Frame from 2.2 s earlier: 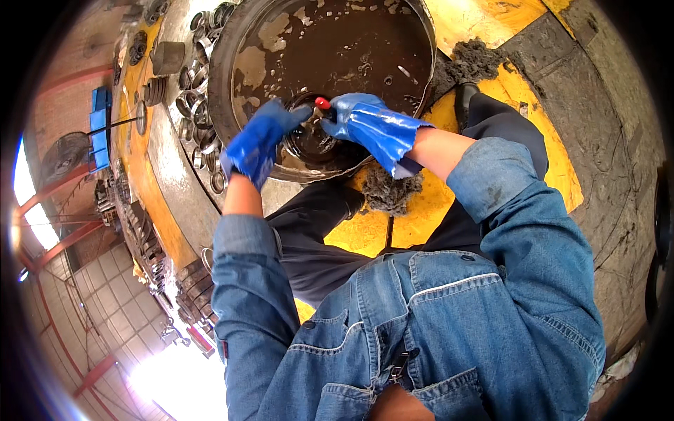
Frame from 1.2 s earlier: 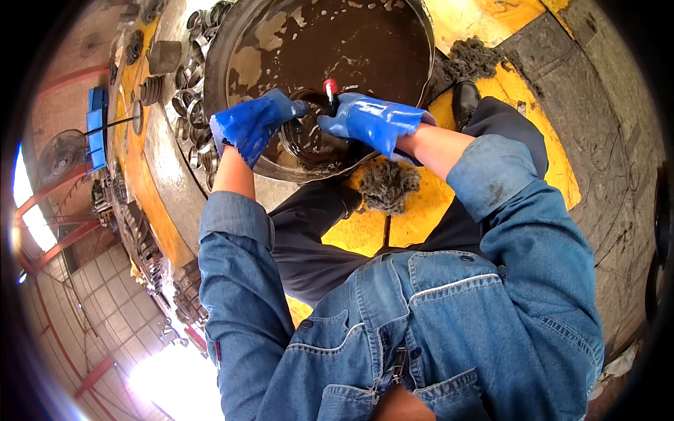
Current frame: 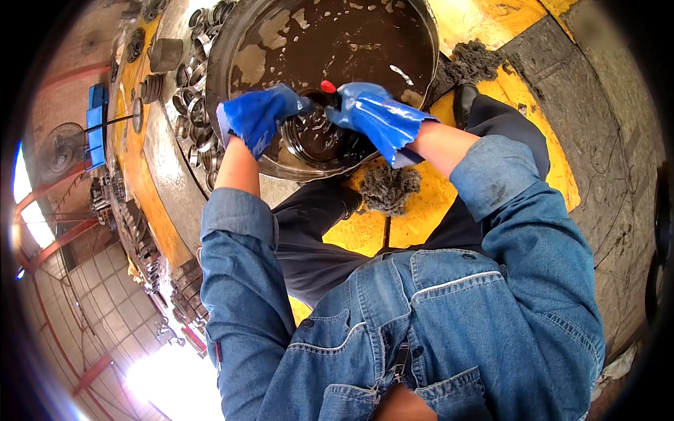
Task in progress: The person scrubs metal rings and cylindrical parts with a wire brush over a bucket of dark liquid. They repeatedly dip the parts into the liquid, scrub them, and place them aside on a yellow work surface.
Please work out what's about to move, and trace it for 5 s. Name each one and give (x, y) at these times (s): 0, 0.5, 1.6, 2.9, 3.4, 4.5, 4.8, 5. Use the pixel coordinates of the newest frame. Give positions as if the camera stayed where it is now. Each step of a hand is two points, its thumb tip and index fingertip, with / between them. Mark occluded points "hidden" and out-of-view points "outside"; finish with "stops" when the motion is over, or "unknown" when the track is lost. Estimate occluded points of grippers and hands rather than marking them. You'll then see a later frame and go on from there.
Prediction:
black brush with red tip: (334, 100) (340, 137) (344, 97) (346, 97) (348, 137) (365, 55) (354, 74) (350, 92)
left hand: (310, 100)/(296, 103) (294, 111)/(299, 123) (305, 108)/(305, 111) (303, 109)/(301, 113) (300, 109)/(299, 112) (306, 124)/(294, 117) (303, 122)/(301, 117) (310, 117)/(312, 113)
right hand: (328, 114)/(341, 110) (331, 128)/(331, 118) (336, 109)/(350, 110) (329, 108)/(339, 115) (327, 120)/(303, 119) (345, 60)/(366, 61) (342, 80)/(355, 89) (336, 102)/(353, 108)

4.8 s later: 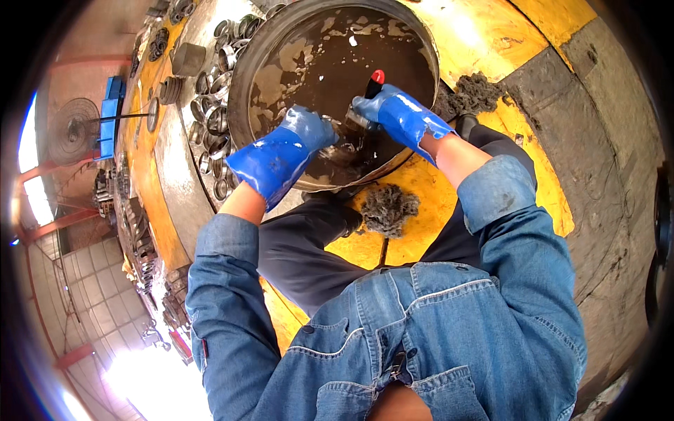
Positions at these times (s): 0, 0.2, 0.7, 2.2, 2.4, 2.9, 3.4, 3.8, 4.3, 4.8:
stack of grooved metal rings: (336, 143) (337, 142) (333, 140) (324, 143) stops
black brush with red tip: (368, 99) (362, 115) (347, 132) (335, 109) (324, 106) (350, 96) (360, 169) (347, 101) (351, 166) (323, 139)
left hand: (317, 138)/(315, 134) (324, 133)/(326, 130) (323, 128)/(324, 126) (324, 155)/(319, 138) (325, 154)/(320, 135) (300, 130)/(311, 130) (298, 133)/(308, 129) (295, 128)/(308, 126) (308, 145)/(306, 131) (298, 134)/(308, 130)
right hand: (357, 103)/(367, 113) (349, 122)/(363, 130) (341, 142)/(349, 140) (314, 121)/(321, 121) (308, 115)/(318, 115) (333, 98)/(343, 104) (351, 170)/(350, 163) (331, 108)/(343, 111) (347, 167)/(349, 156) (309, 145)/(310, 136)

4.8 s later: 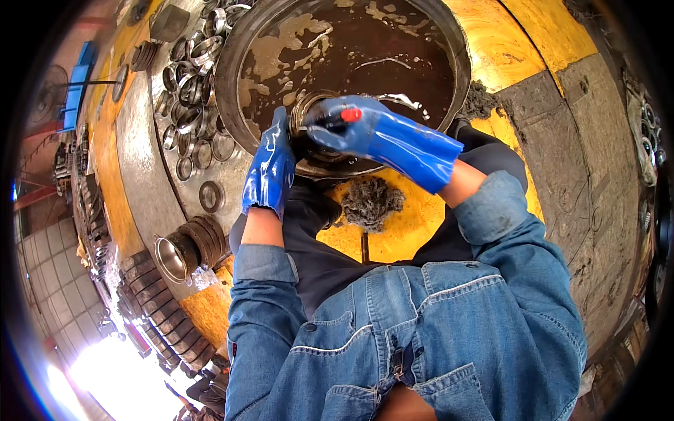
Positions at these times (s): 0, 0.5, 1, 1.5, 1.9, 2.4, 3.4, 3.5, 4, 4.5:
black brush with red tip: (329, 122) (372, 87) (352, 146) (356, 84) (366, 126) (353, 106) (381, 95) (365, 88) (364, 81) (324, 134)
left hand: (294, 114)/(303, 111) (302, 124)/(304, 116) (294, 117)/(303, 110) (289, 111)/(307, 113) (288, 113)/(305, 118) (285, 113)/(301, 118) (292, 115)/(302, 119) (299, 116)/(300, 119) (282, 113)/(289, 114) (296, 126)/(286, 115)
right hand: (313, 128)/(313, 117) (355, 86)/(369, 96) (345, 150)/(347, 139) (346, 80)/(353, 91) (353, 134)/(364, 137) (344, 111)/(346, 104) (360, 97)/(371, 100) (341, 101)/(348, 100) (352, 81)/(364, 93) (313, 145)/(309, 136)

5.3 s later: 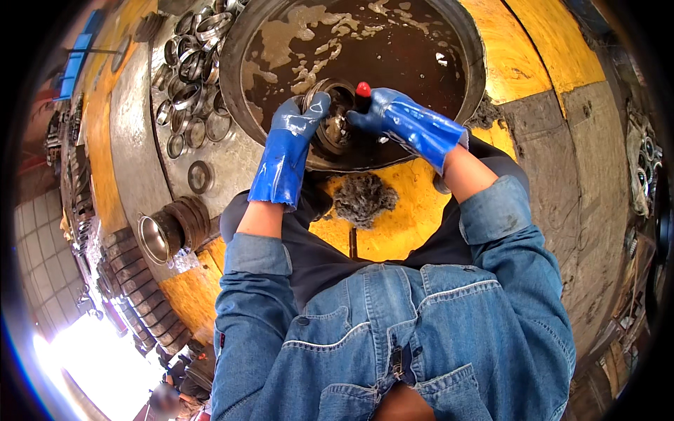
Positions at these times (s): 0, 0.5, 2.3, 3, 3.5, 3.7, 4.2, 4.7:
black brush with red tip: (360, 104) (362, 103) (376, 105) (370, 105) (345, 113) (371, 102) (391, 82) (347, 85)
left hand: (324, 96)/(318, 101) (322, 98)/(317, 103) (336, 108)/(309, 100) (339, 104)/(316, 98) (329, 99)/(313, 98) (330, 111)/(302, 102) (333, 110)/(320, 105) (314, 130)/(307, 109)
right hand: (351, 115)/(359, 112) (348, 114)/(357, 118) (367, 116)/(356, 123) (359, 122)/(355, 128) (345, 124)/(354, 121) (364, 124)/(362, 131) (378, 84)/(392, 88) (327, 87)/(331, 88)

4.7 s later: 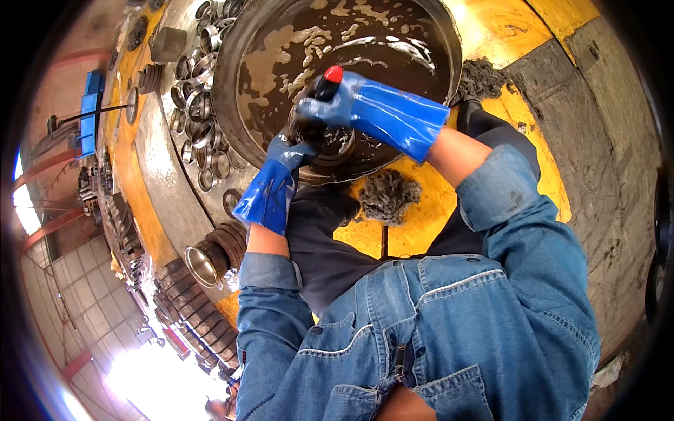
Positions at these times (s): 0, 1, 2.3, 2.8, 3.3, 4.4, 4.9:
stack of grooved metal rings: (321, 134) (338, 125) (338, 128) (352, 111) (331, 127) (329, 122) (323, 122)
black brush with red tip: (320, 99) (328, 83) (354, 82) (378, 62) (360, 55) (383, 40) (369, 58)
left hand: (314, 145)/(304, 126) (308, 101)/(331, 100) (353, 140)/(348, 123) (351, 106)/(336, 97) (334, 135)/(318, 118) (335, 127)/(321, 110) (336, 141)/(322, 125)
right hand: (299, 109)/(310, 106) (320, 93)/(331, 88) (345, 80)/(356, 79) (366, 58)/(374, 69) (340, 67)/(351, 74) (368, 45)/(375, 58) (348, 65)/(361, 74)

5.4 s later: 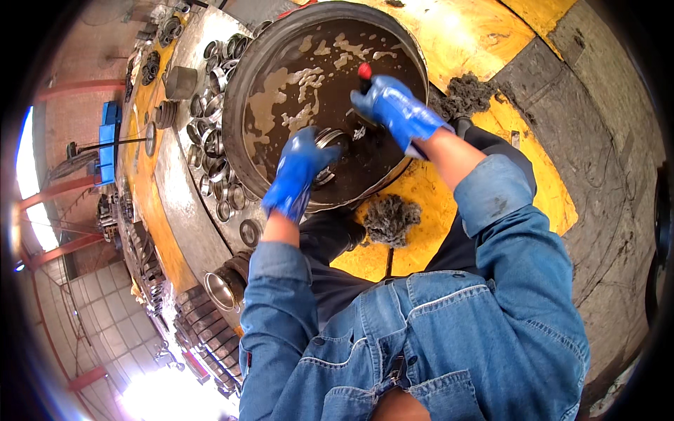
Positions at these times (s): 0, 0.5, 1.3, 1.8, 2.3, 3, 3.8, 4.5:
stack of grooved metal rings: (331, 153) (318, 157) (314, 163) (332, 153) (306, 132) (308, 138) (315, 141) (322, 153)
black brush with red tip: (363, 88) (345, 97) (319, 121) (359, 110) (346, 80) stops
left hand: (338, 146)/(321, 135) (327, 172)/(314, 159) (326, 178)/(316, 163) (339, 167)/(331, 158) (280, 138)/(289, 130) (301, 151)/(309, 142) (307, 156)/(315, 144) (305, 153)/(318, 144)
right hand: (351, 97)/(367, 101) (330, 113)/(346, 114) (309, 123)/(321, 123) (352, 110)/(366, 106) (325, 152)/(338, 161) (317, 134)/(316, 136) (321, 138)/(322, 139) (326, 134)/(329, 127)

